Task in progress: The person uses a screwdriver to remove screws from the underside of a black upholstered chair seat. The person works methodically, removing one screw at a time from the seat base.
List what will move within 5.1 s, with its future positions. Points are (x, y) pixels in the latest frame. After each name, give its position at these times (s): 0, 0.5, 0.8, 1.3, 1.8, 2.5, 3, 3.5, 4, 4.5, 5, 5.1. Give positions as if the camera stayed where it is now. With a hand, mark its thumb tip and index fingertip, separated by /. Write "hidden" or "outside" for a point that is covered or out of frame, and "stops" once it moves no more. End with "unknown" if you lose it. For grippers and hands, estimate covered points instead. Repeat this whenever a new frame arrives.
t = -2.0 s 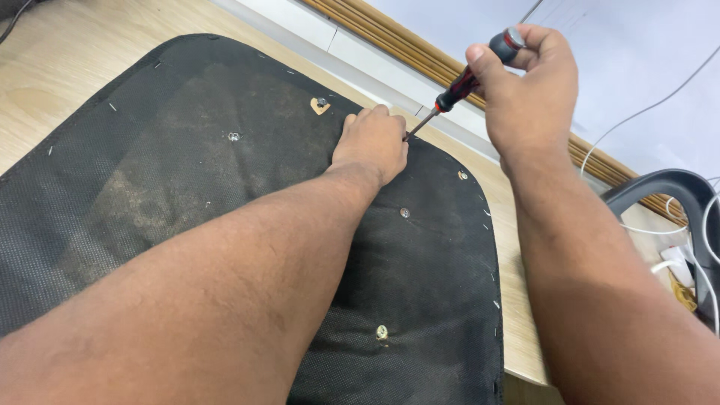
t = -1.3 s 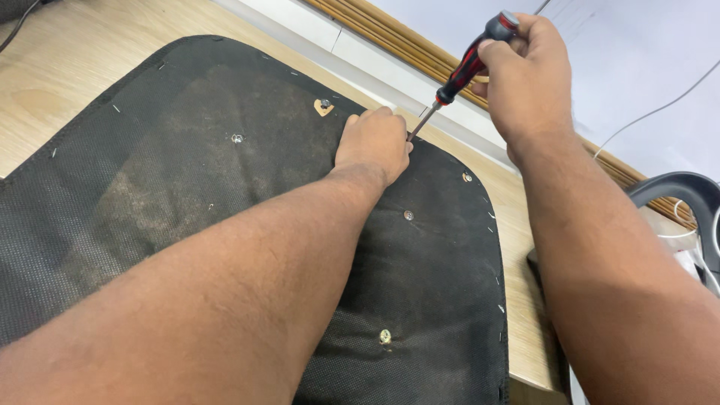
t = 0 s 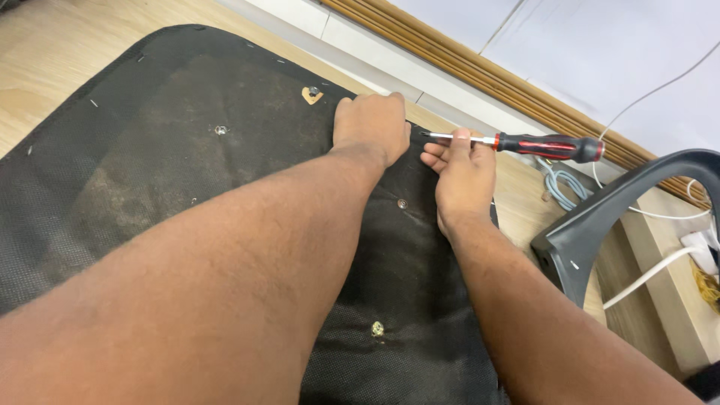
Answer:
red and black screwdriver: (522, 144) (500, 123) (505, 128) (499, 123) (498, 126) (498, 125) (496, 125) (495, 119) (489, 113) (469, 101) (443, 107) (438, 110)
left hand: (405, 127)/(392, 116) (403, 140)/(398, 129) (408, 131)/(391, 119) (393, 128)/(400, 129) (409, 131)/(392, 119) (398, 135)/(401, 137) (407, 124)/(393, 114) (400, 136)/(396, 134) (392, 127)/(388, 114) (407, 134)/(392, 128) (402, 126)/(399, 131) (403, 133)/(400, 129)
right hand: (466, 130)/(447, 134) (443, 127)/(432, 132) (444, 129)/(429, 135) (439, 129)/(429, 136) (437, 130)/(427, 136) (435, 131)/(426, 139) (434, 131)/(424, 138) (436, 130)/(429, 142) (430, 131)/(426, 142) (436, 131)/(428, 148) (425, 144)/(424, 161) (421, 148)/(423, 162)

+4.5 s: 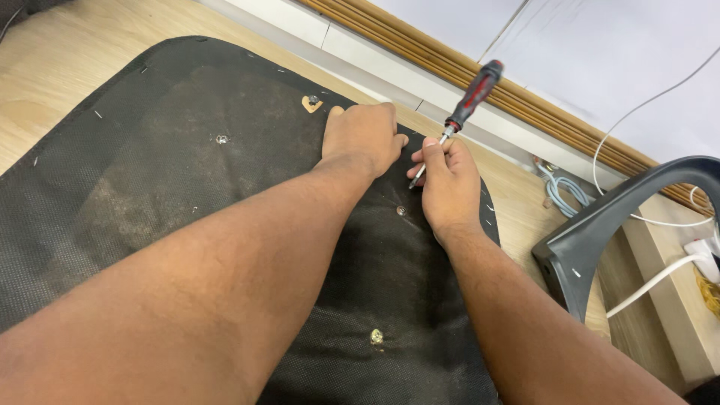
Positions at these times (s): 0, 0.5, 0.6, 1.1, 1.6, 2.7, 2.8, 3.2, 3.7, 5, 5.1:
red and black screwdriver: (465, 109) (439, 116) (433, 118) (413, 128) (415, 141) (414, 143) (414, 142) (414, 142) (413, 141) (422, 119) (422, 118)
left hand: (404, 142)/(388, 136) (398, 134)/(396, 140) (399, 141)/(397, 138) (400, 135)/(387, 120) (392, 141)/(393, 137) (392, 148)/(393, 129) (393, 149)/(393, 125) (391, 151)/(387, 150) (392, 147)/(393, 136) (393, 140)/(376, 115) (392, 143)/(376, 116)
right hand: (431, 139)/(424, 156) (421, 152)/(420, 169) (416, 156)/(419, 170) (403, 167)/(412, 176) (410, 179)/(413, 186) (410, 183)/(417, 182) (409, 181)/(415, 182) (411, 182)/(415, 184) (409, 179)/(414, 182) (401, 138)/(401, 128) (404, 143)/(404, 130)

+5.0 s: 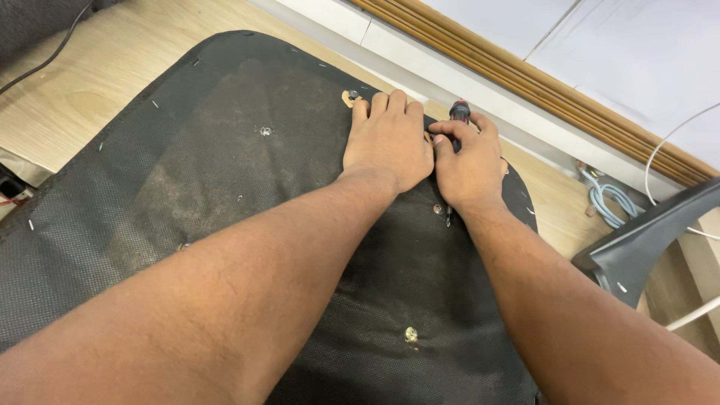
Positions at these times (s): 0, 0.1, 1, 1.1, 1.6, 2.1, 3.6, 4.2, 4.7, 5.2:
left hand: (427, 141)/(411, 115) (426, 143)/(410, 116) (422, 141)/(413, 121) (420, 142)/(412, 123) (420, 144)/(412, 121) (419, 144)/(410, 123) (422, 143)/(428, 129) (421, 138)/(426, 116) (421, 140)/(429, 116) (421, 142)/(428, 127)
right hand: (435, 139)/(436, 129) (438, 144)/(439, 130) (450, 149)/(434, 129) (449, 149)/(437, 124) (453, 149)/(442, 128) (454, 152)/(446, 123) (454, 154)/(443, 129) (453, 154)/(443, 133) (453, 154)/(441, 136) (450, 161)/(440, 138)

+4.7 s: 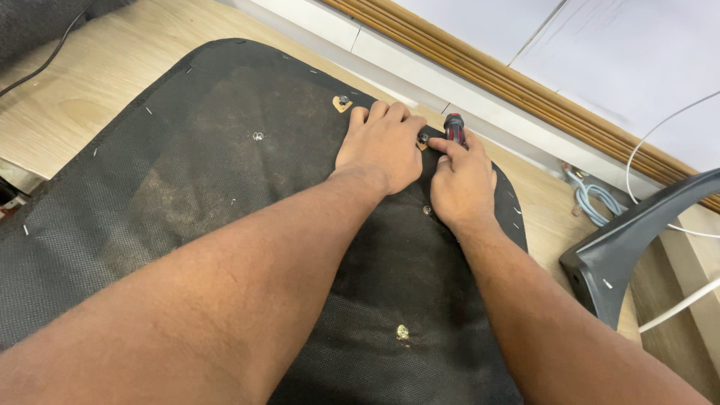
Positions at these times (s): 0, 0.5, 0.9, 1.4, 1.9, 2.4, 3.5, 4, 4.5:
left hand: (413, 147)/(420, 123) (412, 148)/(419, 134) (413, 148)/(424, 130) (412, 146)/(420, 133) (411, 147)/(420, 132) (413, 149)/(419, 140) (412, 147)/(420, 130) (415, 148)/(422, 136) (414, 147)/(419, 136)

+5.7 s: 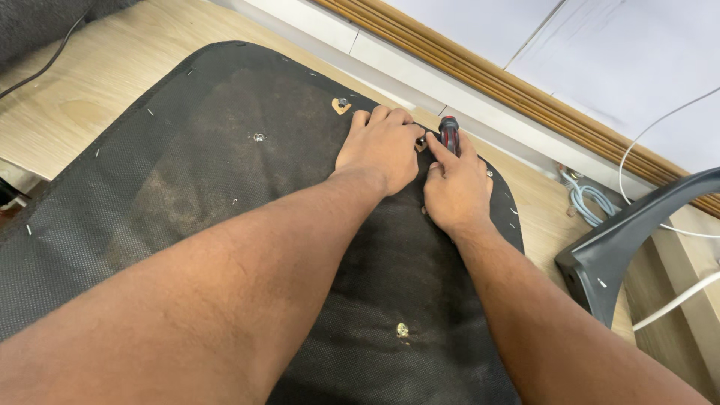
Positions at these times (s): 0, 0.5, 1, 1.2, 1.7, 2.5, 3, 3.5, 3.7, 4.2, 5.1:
left hand: (408, 149)/(417, 133) (407, 149)/(413, 137) (413, 146)/(421, 110) (407, 148)/(413, 133) (407, 147)/(414, 132) (406, 145)/(413, 135) (410, 150)/(413, 139) (415, 153)/(419, 112) (412, 156)/(417, 132) stops

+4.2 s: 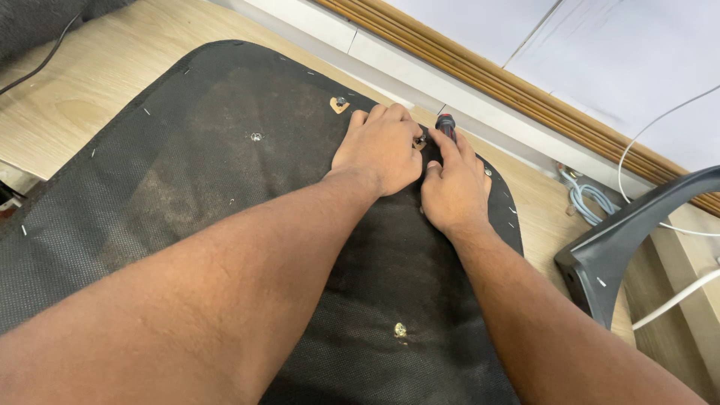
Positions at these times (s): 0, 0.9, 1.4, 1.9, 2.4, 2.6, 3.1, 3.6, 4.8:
red and black screwdriver: (446, 128) (444, 131) (445, 127) (446, 129) (445, 127) (446, 132) (446, 131) (446, 132) (443, 146)
left hand: (412, 153)/(413, 134) (409, 154)/(414, 133) (412, 158)/(413, 133) (409, 153)/(411, 132) (415, 151)/(417, 120) (412, 152)/(415, 130) (413, 153)/(416, 128) (421, 145)/(422, 132) (427, 143)/(411, 135)
right hand: (432, 166)/(432, 132) (429, 166)/(430, 135) (423, 165)/(431, 131) (423, 164)/(433, 131) (426, 164)/(432, 134) (425, 163)/(429, 133) (426, 164)/(430, 132) (434, 165)/(439, 136) (435, 167)/(456, 138)

